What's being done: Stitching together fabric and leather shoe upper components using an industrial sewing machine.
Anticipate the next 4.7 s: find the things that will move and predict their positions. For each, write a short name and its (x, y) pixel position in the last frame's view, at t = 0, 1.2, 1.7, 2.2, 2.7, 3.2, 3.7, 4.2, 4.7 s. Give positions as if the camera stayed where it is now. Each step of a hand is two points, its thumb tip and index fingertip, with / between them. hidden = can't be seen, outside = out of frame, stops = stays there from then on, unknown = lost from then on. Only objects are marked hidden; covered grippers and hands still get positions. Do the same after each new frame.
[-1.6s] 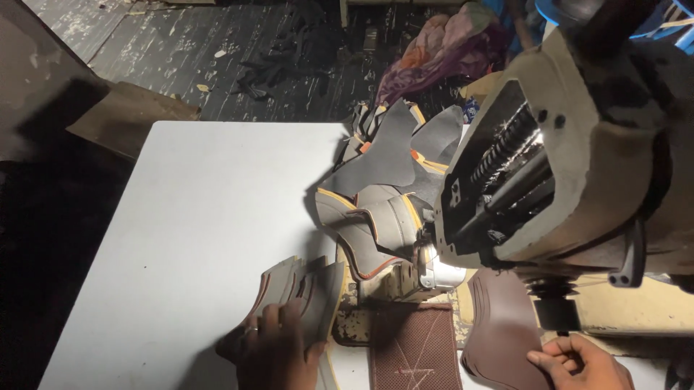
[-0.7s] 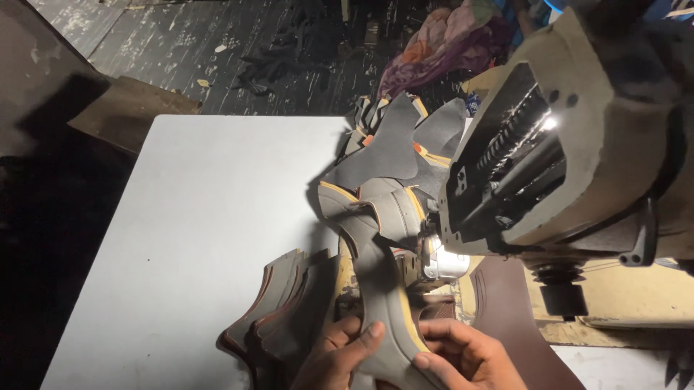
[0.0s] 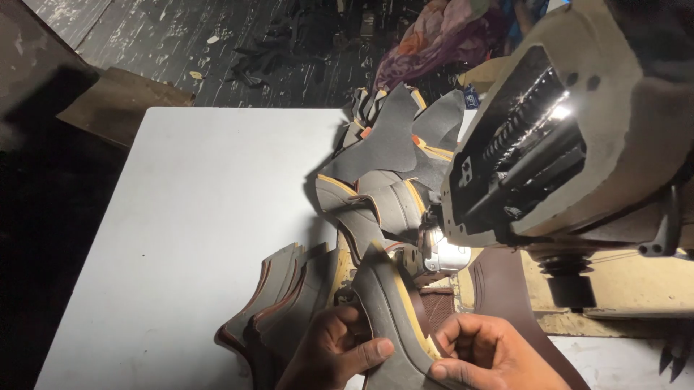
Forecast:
grey shoe upper panel with yellow trim: (395, 336) (391, 333) (408, 330) (400, 307) (394, 237) (396, 204) (378, 155) (410, 166) (410, 166)
grey shoe upper panel with yellow trim: hidden hidden hidden hidden hidden hidden hidden (319, 304) (328, 335)
brown leather lining piece: (505, 303) (505, 303) (505, 303) (505, 303) (505, 303) (505, 303) (505, 303) (515, 320) (466, 365)
left hand: (385, 345)/(392, 323) (395, 301)/(389, 283) (411, 287)/(414, 269) (398, 256)/(407, 241) (396, 276)/(396, 247) (400, 287)/(401, 270) (411, 222)/(411, 214) (333, 336)/(311, 295) (330, 321)/(320, 322)

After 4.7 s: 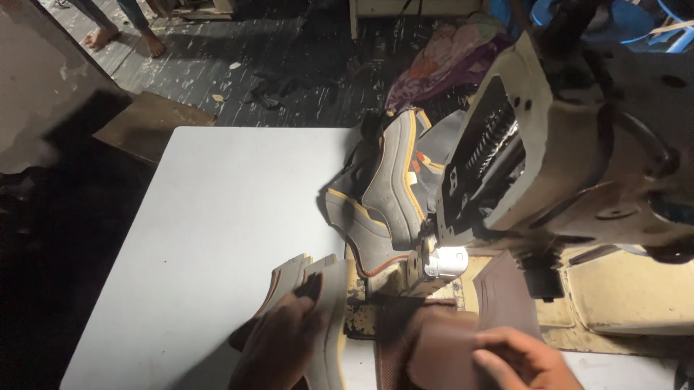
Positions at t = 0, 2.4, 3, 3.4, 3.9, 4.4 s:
grey shoe upper panel with yellow trim: (323, 325) (394, 303) (382, 234) (387, 211) (373, 198) (372, 199)
brown leather lining piece: (507, 303) (507, 303) (507, 303) (507, 303) (507, 303) (504, 327)
left hand: (325, 312)/(317, 314) (393, 273)/(396, 256) (386, 263)/(389, 240) (395, 289)/(398, 271) (398, 231)/(400, 218) (322, 348)/(312, 304)
right hand: (481, 360)/(479, 341) (439, 347)/(438, 328) (438, 307)/(432, 295) (425, 324)/(421, 316) (433, 293)/(422, 289) (535, 362)/(554, 353)

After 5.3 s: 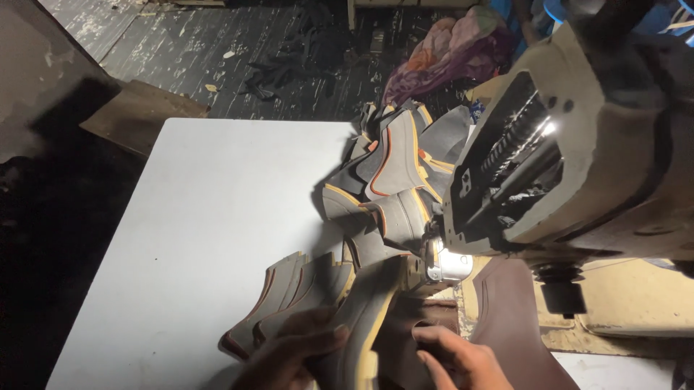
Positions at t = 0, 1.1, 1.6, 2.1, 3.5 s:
grey shoe upper panel with yellow trim: (358, 330) (411, 343) (405, 339) (404, 326) (380, 182)
left hand: (342, 331)/(355, 321) (408, 313)/(404, 302) (416, 300)/(415, 273) (410, 284)/(406, 251) (408, 246)/(410, 238)

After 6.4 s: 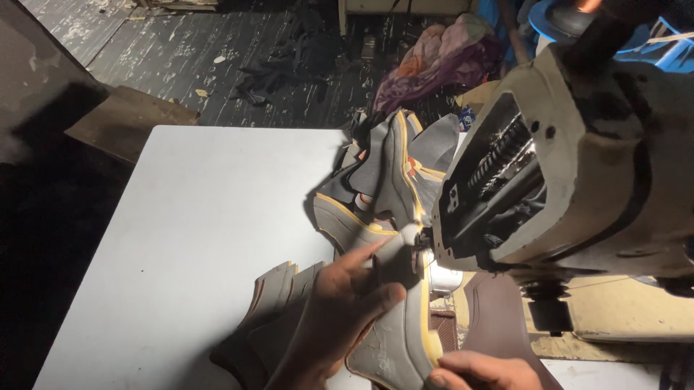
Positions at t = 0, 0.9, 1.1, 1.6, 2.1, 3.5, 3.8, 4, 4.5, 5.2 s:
grey shoe upper panel with yellow trim: (396, 334) (399, 223) (397, 203) (371, 175) (415, 182) stops
grey shoe upper panel with yellow trim: hidden hidden hidden hidden (309, 325) (403, 365) (396, 357) (397, 356) (390, 342) (391, 260)
brown leather lining piece: (499, 325) (499, 325) (499, 325) (499, 325) (504, 339) hidden hidden hidden hidden hidden
left hand: (403, 286)/(398, 252) (399, 304)/(395, 291) (405, 289)/(404, 275) (397, 253)/(397, 253) (301, 353)/(286, 328) (402, 324)/(400, 308) (402, 315)/(400, 292) (404, 309)/(401, 297) (399, 287)/(388, 247) (381, 285)/(382, 254)
right hand: (441, 375)/(443, 362) (429, 343)/(430, 330) (422, 325)/(417, 314) (492, 334)/(503, 329) (538, 358)/(558, 360) unknown

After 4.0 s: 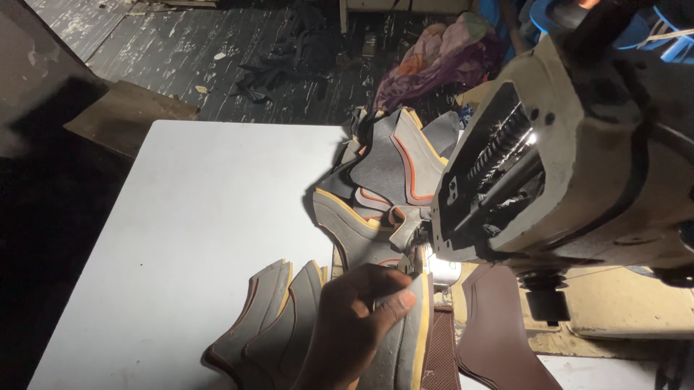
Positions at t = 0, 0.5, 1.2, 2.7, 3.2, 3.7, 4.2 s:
grey shoe upper panel with yellow trim: (401, 347) (394, 335) (396, 253) (390, 192) stops
grey shoe upper panel with yellow trim: (288, 334) (288, 334) (288, 334) (316, 338) (313, 343) (335, 342) (376, 342)
brown leather lining piece: (497, 330) (497, 330) (497, 330) (503, 332) (441, 359) (405, 352) hidden
left hand: (409, 300)/(406, 289) (403, 278)/(393, 239) (386, 275)/(387, 246) (329, 367)/(299, 322) (340, 374)/(289, 312) (335, 332)/(341, 326) (349, 331)/(358, 298)

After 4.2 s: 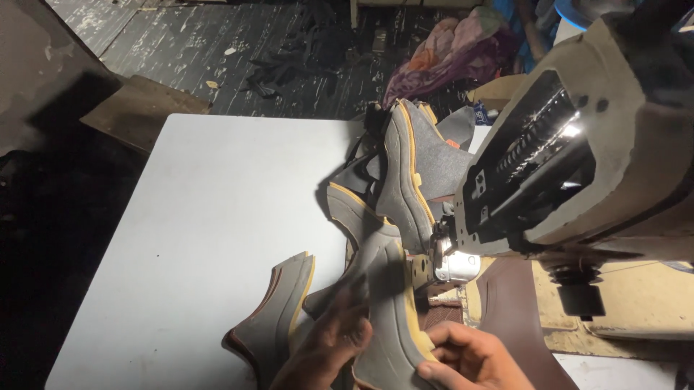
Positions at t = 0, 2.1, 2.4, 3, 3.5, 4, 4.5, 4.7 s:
grey shoe upper panel with yellow trim: (390, 330) (427, 321) (432, 281) (429, 210) (420, 161) (441, 182) stops
grey shoe upper panel with yellow trim: (338, 287) (338, 287) (338, 287) hidden hidden (360, 292) (374, 331) (404, 334)
brown leather lining piece: (512, 320) (512, 320) (512, 320) (512, 320) (512, 320) (518, 331) (453, 347) (455, 336)
left hand: (364, 319)/(371, 287) (424, 270)/(416, 241) (426, 320)/(419, 299) (420, 286)/(416, 279) (427, 240)/(428, 233) (353, 330)/(332, 267) (353, 321)/(360, 321) (384, 336)/(392, 324)
right hand: (424, 371)/(416, 352) (457, 361)/(456, 347) (466, 330)/(463, 315) (451, 332)/(449, 319) (455, 294)/(442, 293) (532, 364)/(557, 347) (482, 351)/(478, 328) (456, 355)/(447, 330)

